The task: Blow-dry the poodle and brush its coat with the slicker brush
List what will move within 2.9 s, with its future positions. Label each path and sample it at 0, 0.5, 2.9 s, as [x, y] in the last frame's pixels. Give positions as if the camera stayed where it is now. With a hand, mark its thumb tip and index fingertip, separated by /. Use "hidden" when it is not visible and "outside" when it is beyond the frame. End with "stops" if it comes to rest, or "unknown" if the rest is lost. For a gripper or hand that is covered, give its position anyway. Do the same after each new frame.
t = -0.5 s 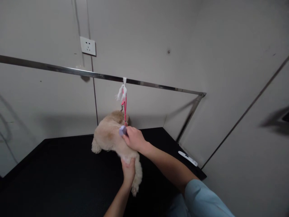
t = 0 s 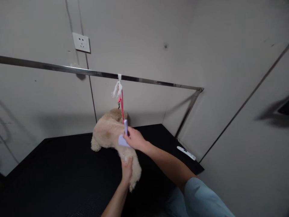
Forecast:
lavender slicker brush: [125, 138] [122, 155] [127, 166]
right hand: [121, 140]/[122, 138] [120, 147]/[121, 144] [126, 152]/[128, 150]

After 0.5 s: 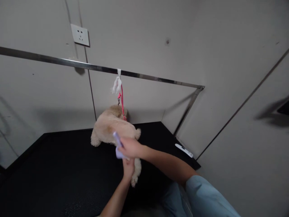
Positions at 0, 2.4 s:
lavender slicker brush: [121, 151] [125, 162]
right hand: [120, 143]/[121, 141] [125, 148]/[127, 146]

